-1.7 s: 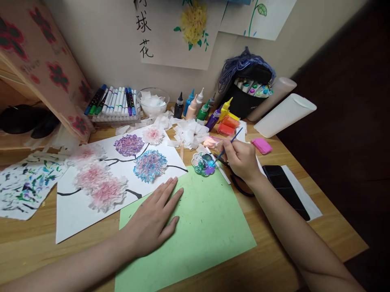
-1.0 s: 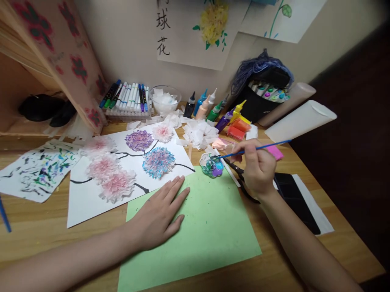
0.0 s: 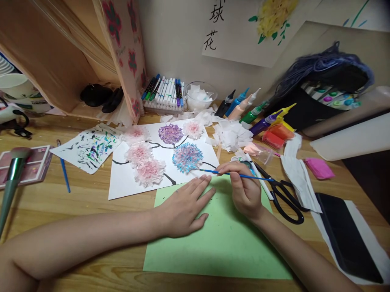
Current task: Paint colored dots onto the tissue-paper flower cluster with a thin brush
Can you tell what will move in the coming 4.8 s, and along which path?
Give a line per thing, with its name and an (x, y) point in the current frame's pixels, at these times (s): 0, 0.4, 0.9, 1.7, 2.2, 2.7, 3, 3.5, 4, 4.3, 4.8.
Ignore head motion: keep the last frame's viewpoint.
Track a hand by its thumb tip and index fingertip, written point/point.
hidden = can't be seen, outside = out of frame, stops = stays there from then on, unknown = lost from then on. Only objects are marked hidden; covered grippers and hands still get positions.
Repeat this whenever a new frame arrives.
thin blue paintbrush: (232, 174) (231, 174) (262, 176) (294, 166) (289, 172) (240, 183) (234, 183) (234, 183) (233, 183) (237, 189) (232, 187)
left hand: (206, 216)/(214, 192) (207, 216)/(214, 192) (204, 215)/(215, 191) (202, 206)/(219, 189) (203, 209)/(216, 190) (205, 213)/(216, 190) stops
right hand: (233, 172)/(221, 174) (232, 173)/(221, 174) (259, 172)/(240, 173) (299, 160)/(277, 168) (300, 168)/(277, 174) (237, 182)/(223, 181) (232, 184)/(219, 183) (232, 182)/(219, 183) (230, 183)/(217, 181) (237, 190)/(221, 187) (230, 188)/(215, 186)

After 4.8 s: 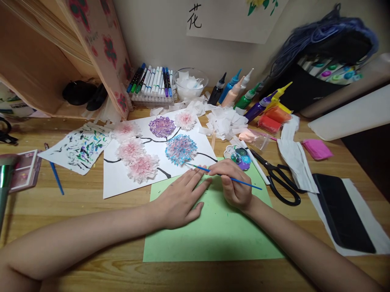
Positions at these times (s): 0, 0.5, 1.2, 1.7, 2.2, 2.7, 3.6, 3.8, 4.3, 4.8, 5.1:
thin blue paintbrush: (224, 176) (220, 175) (227, 171) (308, 162) (294, 157) (286, 156) (231, 166) (227, 168) (252, 167) (304, 165) (293, 162)
right hand: (222, 177)/(207, 176) (219, 177)/(206, 176) (225, 173)/(211, 172) (316, 156)/(281, 162) (297, 151)/(272, 160) (291, 151)/(270, 161) (226, 166)/(217, 165) (226, 167)/(215, 167) (245, 165)/(231, 163) (314, 160)/(286, 166) (293, 157)/(277, 166)

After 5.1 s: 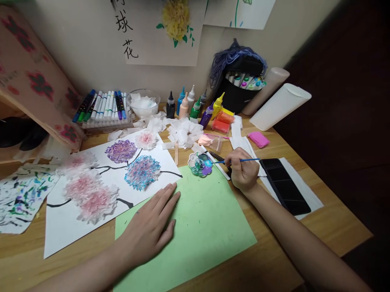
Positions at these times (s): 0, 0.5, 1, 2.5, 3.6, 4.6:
thin blue paintbrush: (235, 161) (244, 160) (190, 176) (192, 173) (190, 173) (235, 153)
right hand: (233, 157)/(226, 166) (243, 156)/(227, 160) (191, 175)/(180, 178) (192, 173)/(181, 175) (190, 172)/(179, 173) (233, 150)/(217, 159)

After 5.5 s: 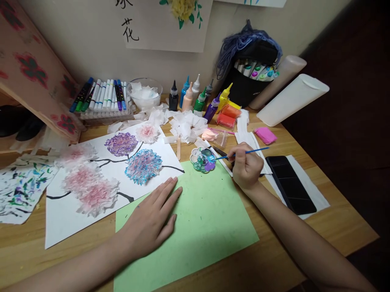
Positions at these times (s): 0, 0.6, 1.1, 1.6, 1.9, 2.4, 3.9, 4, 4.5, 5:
thin blue paintbrush: (240, 153) (247, 155) (194, 169) (191, 167) (192, 168) (194, 168) (242, 159) (247, 164) (190, 182) (188, 182)
right hand: (239, 150)/(227, 159) (245, 151)/(229, 160) (192, 168)/(180, 172) (193, 165)/(182, 170) (192, 165)/(181, 170) (193, 166)/(182, 170) (246, 155)/(230, 160) (243, 161)/(225, 163) (187, 183)/(174, 181) (185, 183)/(172, 182)

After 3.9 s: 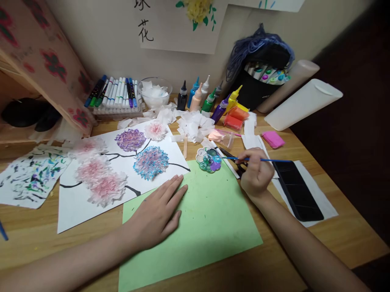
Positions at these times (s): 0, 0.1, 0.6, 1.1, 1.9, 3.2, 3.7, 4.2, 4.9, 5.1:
thin blue paintbrush: (250, 160) (256, 165) (198, 179) (196, 178) (193, 183) (194, 183) (257, 156) (248, 154) (258, 155) (222, 169)
right hand: (254, 156)/(238, 161) (252, 162)/(232, 163) (195, 180)/(182, 178) (193, 180)/(180, 178) (190, 185)/(177, 182) (191, 184)/(177, 181) (259, 152)/(241, 161) (246, 149)/(234, 158) (261, 151)/(239, 153) (223, 167)/(211, 168)

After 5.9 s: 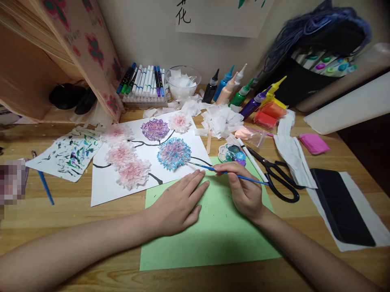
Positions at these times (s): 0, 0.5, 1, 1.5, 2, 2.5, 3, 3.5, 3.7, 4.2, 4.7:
thin blue paintbrush: (227, 173) (227, 174) (231, 173) (229, 173) (227, 173) (226, 176) (227, 176) (226, 176) (236, 179) (294, 161) (289, 159)
right hand: (227, 174)/(216, 171) (227, 174)/(215, 171) (230, 174)/(219, 170) (228, 174)/(217, 169) (226, 175)/(214, 170) (223, 177)/(212, 172) (225, 178)/(213, 172) (226, 178)/(214, 173) (236, 179)/(222, 175) (293, 155)/(271, 160) (290, 154)/(268, 161)

